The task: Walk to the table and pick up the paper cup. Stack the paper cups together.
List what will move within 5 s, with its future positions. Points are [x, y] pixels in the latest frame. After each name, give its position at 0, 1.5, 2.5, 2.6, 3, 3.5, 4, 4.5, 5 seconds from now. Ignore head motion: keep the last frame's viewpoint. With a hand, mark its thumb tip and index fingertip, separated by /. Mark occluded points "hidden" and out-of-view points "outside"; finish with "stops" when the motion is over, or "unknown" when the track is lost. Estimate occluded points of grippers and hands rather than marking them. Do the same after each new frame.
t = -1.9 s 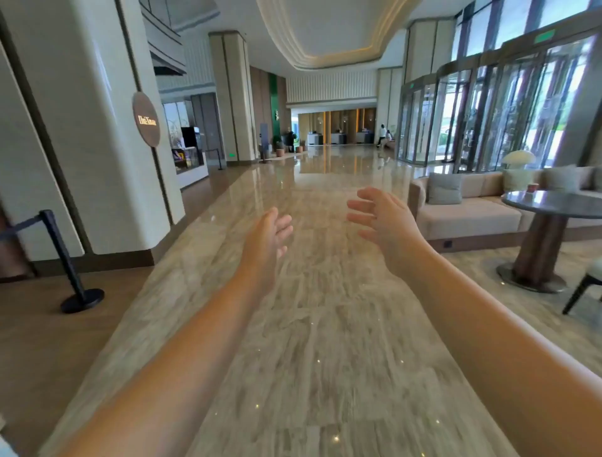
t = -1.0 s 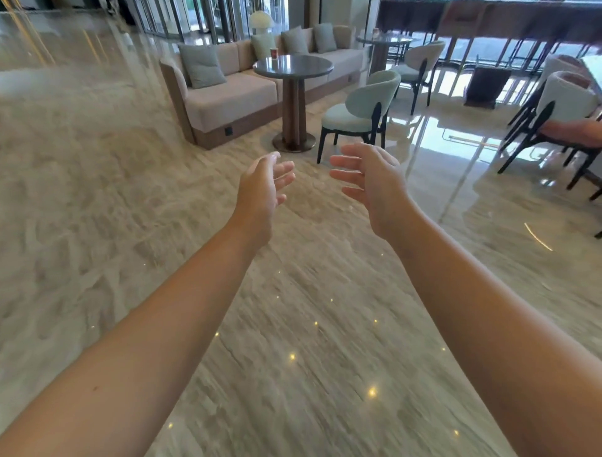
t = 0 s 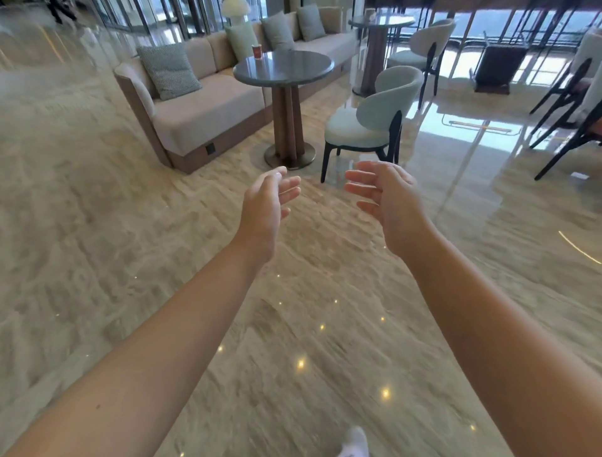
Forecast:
red paper cup: [257, 52] [257, 52] [257, 52] [257, 52] [257, 52] [257, 52] [257, 52] [261, 48] [263, 36]
left hand: [276, 173]/[293, 166] [256, 28]/[260, 29] [244, 14]/[247, 15] [244, 15]/[248, 15] [245, 18]/[248, 20] [248, 32]/[250, 34] [252, 40]/[254, 44] [255, 36]/[257, 40] [257, 20]/[259, 24]
right hand: [369, 165]/[355, 163] [284, 24]/[281, 23] [260, 14]/[258, 13] [260, 14]/[257, 13] [260, 16]/[258, 15] [260, 29]/[259, 31] [261, 36]/[262, 40] [262, 32]/[262, 35] [264, 25]/[266, 27]

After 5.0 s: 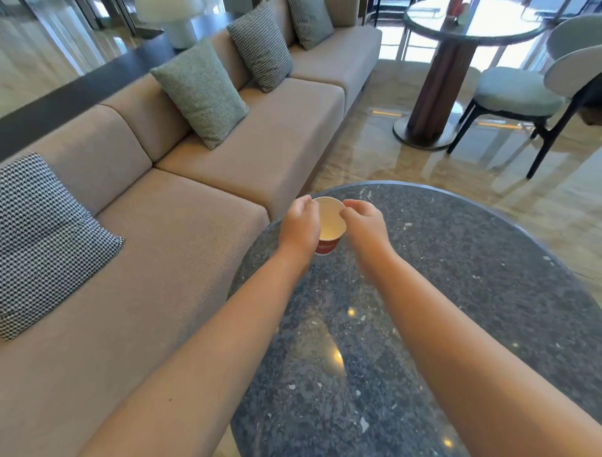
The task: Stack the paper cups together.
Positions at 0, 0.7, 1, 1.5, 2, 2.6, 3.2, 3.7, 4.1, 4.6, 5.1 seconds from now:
red paper cup: [328, 226] [330, 218] [262, 212] [205, 179] [255, 126] [318, 84] [339, 62] [383, 34] [410, 4] outside outside
left hand: [311, 198]/[310, 192] [348, 229]/[306, 171] [264, 222]/[243, 171] [191, 185]/[187, 146] [247, 122]/[249, 94] [312, 78]/[317, 60] [334, 56]/[340, 40] [384, 27]/[385, 15] outside outside outside
right hand: [343, 210]/[341, 200] [351, 193]/[332, 183] [279, 187]/[267, 178] [213, 155]/[207, 147] [264, 106]/[257, 98] [327, 65]/[322, 60] [348, 43]/[343, 37] [395, 16]/[390, 10] outside outside outside

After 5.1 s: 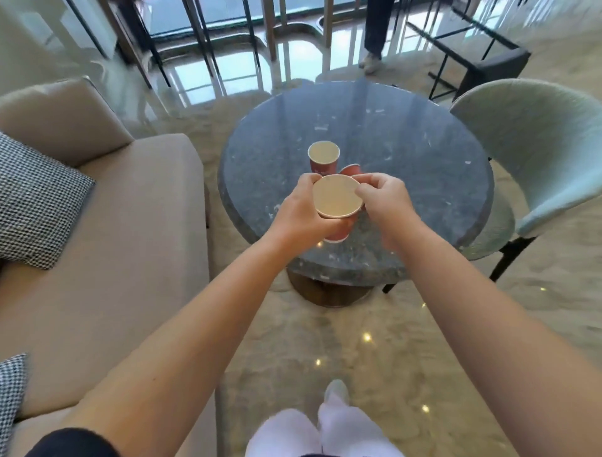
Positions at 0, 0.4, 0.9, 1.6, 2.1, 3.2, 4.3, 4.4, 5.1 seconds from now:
red paper cup: [337, 205] [328, 129] [329, 137] [328, 157] [330, 157] stops
red paper cup: [351, 171] [351, 171] [351, 171] [351, 171] [354, 184] [364, 185] [332, 143] [331, 148] [333, 155]
left hand: [357, 219]/[326, 178] [340, 140]/[318, 112] [339, 143]/[322, 123] [335, 167]/[319, 150] [334, 170]/[322, 147] [338, 171]/[327, 141] [335, 151]/[327, 128] [335, 156]/[326, 135] [335, 168]/[324, 149]
right hand: [355, 186]/[345, 181] [341, 115]/[335, 114] [341, 127]/[335, 122] [339, 153]/[335, 150] [353, 164]/[359, 166] [379, 173]/[376, 178] [348, 139]/[342, 143] [347, 143]/[341, 148] [347, 150]/[340, 151]

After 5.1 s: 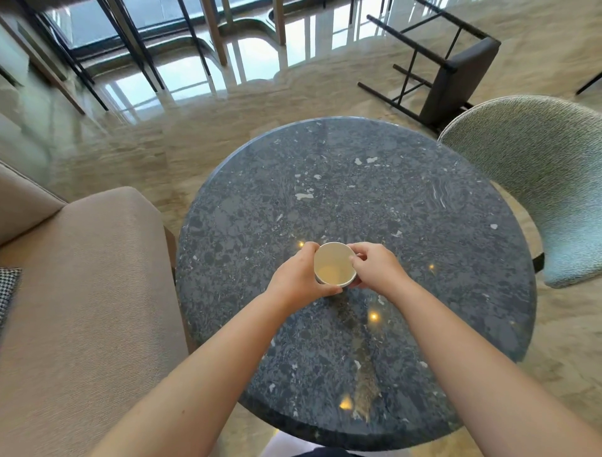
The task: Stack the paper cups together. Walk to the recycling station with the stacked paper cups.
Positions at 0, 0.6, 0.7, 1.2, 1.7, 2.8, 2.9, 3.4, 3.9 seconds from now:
red paper cup: [335, 269] [337, 267] [346, 262] [595, 297] hidden hidden hidden hidden hidden
red paper cup: [335, 273] [337, 270] [346, 266] [589, 302] hidden hidden hidden hidden hidden
red paper cup: [335, 265] [338, 263] [347, 259] outside hidden hidden hidden hidden hidden
left hand: [343, 288]/[321, 253] [343, 287]/[327, 255] [356, 284]/[338, 250] [587, 336]/[585, 270] unknown
right hand: [353, 254]/[341, 249] [336, 289]/[341, 257] [337, 285]/[350, 251] [566, 321]/outside unknown

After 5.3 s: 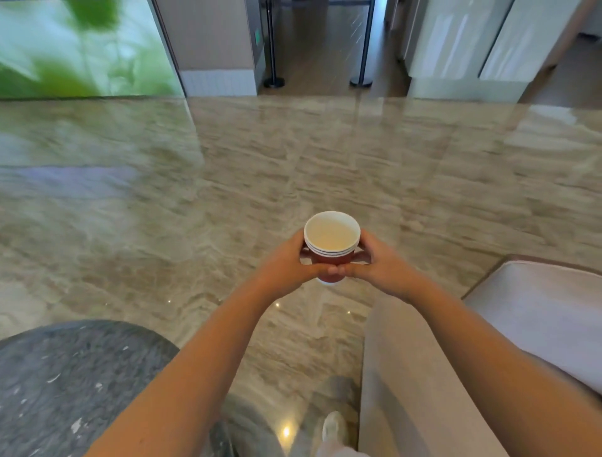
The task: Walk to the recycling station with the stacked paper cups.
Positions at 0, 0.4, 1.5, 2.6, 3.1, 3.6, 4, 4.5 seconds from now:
red paper cup: [331, 248] [398, 162] [599, 86] outside outside outside outside hidden
red paper cup: [331, 254] [397, 167] [595, 89] outside outside outside outside hidden
red paper cup: [331, 240] [399, 157] outside outside outside outside outside hidden
left hand: [338, 268]/[325, 225] [404, 174]/[395, 149] [591, 92]/outside outside outside outside outside unknown
right hand: [329, 267]/[333, 227] [396, 174]/[400, 149] [584, 94]/outside outside outside outside outside unknown

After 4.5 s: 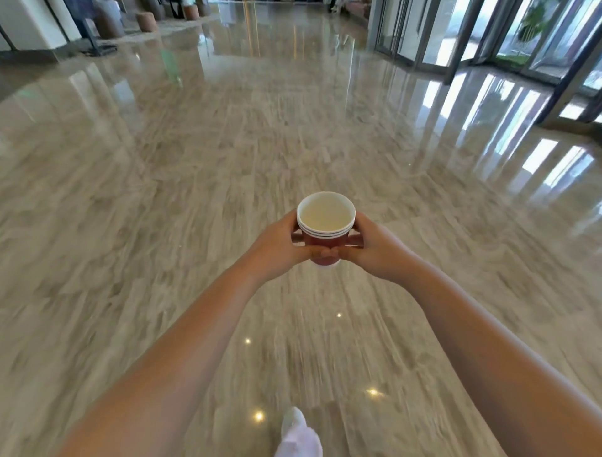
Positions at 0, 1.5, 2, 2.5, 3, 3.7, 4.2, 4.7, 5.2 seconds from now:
red paper cup: [325, 229] [309, 33] [311, 25] [304, 15] [307, 8] [303, 1] outside outside outside
red paper cup: [325, 235] [309, 35] [311, 26] [304, 16] [307, 9] [303, 2] outside outside outside
red paper cup: [325, 221] [309, 31] [311, 23] [304, 14] [307, 7] [303, 0] outside outside outside
left hand: [336, 250]/[324, 208] [311, 33]/[309, 28] [312, 27]/[311, 23] [305, 16]/[304, 12] [308, 9]/[307, 6] [304, 1]/outside outside outside outside
right hand: [323, 248]/[328, 209] [308, 38]/[311, 32] [310, 28]/[312, 23] [304, 18]/[305, 14] [306, 10]/[307, 7] [303, 3]/[304, 1] outside outside outside

